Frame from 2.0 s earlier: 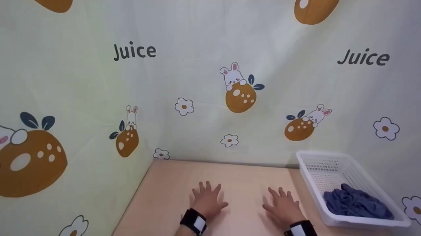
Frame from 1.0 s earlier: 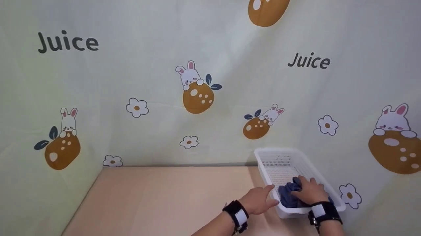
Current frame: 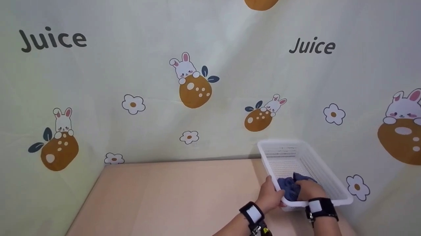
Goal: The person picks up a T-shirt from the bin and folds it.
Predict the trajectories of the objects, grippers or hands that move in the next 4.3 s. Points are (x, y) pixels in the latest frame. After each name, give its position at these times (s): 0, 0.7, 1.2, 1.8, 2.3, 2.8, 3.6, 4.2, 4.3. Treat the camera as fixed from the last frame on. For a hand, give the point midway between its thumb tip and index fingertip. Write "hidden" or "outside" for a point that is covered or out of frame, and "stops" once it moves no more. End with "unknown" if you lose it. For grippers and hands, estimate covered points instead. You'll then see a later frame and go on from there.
blue T-shirt: (296, 187) (292, 178) (280, 164) (238, 172) (203, 198) (189, 205) (197, 222) stops
left hand: (278, 186) (278, 188) (275, 180) (216, 170) (176, 192) (153, 194) (164, 202) outside outside
right hand: (292, 194) (299, 178) (289, 164) (252, 173) (228, 198) (250, 193) (218, 224) (227, 233) outside

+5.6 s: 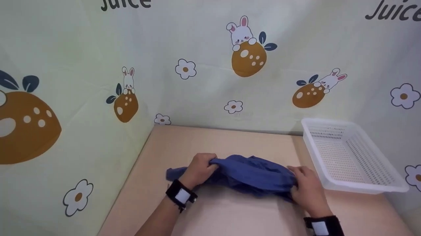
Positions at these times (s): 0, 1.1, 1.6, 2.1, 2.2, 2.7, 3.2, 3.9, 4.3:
blue T-shirt: (245, 174) (245, 176) (247, 180) (242, 178) (242, 183) (239, 187) (240, 194) (245, 159) hidden
left hand: (215, 167) (212, 167) (233, 183) (202, 188) (193, 187) (172, 164) (168, 176) (162, 122) unknown
right hand: (284, 178) (267, 187) (270, 191) (298, 189) (298, 192) (311, 190) (323, 194) (361, 142) unknown

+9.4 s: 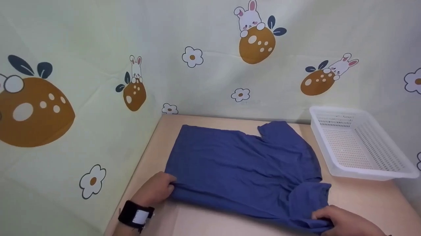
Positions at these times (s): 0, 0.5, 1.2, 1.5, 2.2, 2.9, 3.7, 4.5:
blue T-shirt: (243, 174) (241, 175) (237, 164) (237, 164) (244, 173) (243, 173) (240, 172) (240, 169)
left hand: (167, 188) (157, 187) (166, 154) (171, 157) (203, 182) (206, 160) (191, 143) (197, 138)
right hand: (319, 234) (319, 212) (295, 152) (287, 159) (281, 188) (282, 167) (281, 139) (287, 136)

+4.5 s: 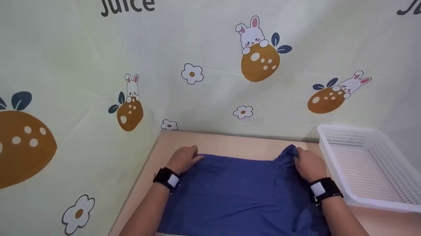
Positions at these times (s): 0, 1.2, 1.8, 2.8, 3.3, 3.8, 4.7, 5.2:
blue T-shirt: (242, 195) (246, 217) (247, 203) (243, 192) (246, 187) (247, 194) stops
left hand: (196, 160) (178, 206) (201, 204) (225, 207) (245, 211) (218, 221) (222, 233) outside
right hand: (294, 159) outside (275, 197) (251, 177) (243, 174) (265, 224) outside outside

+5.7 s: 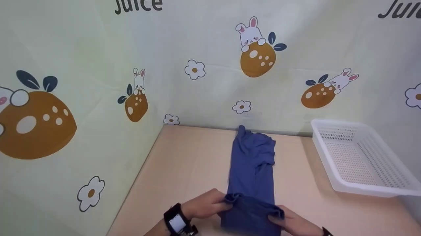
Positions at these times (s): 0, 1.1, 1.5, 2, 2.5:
blue T-shirt: (253, 182) (253, 174) (253, 175) (253, 176) (255, 192)
left hand: (225, 211) (235, 200) (237, 207) (234, 207) (235, 210)
right hand: (260, 207) (256, 213) (260, 215) (264, 217) (272, 215)

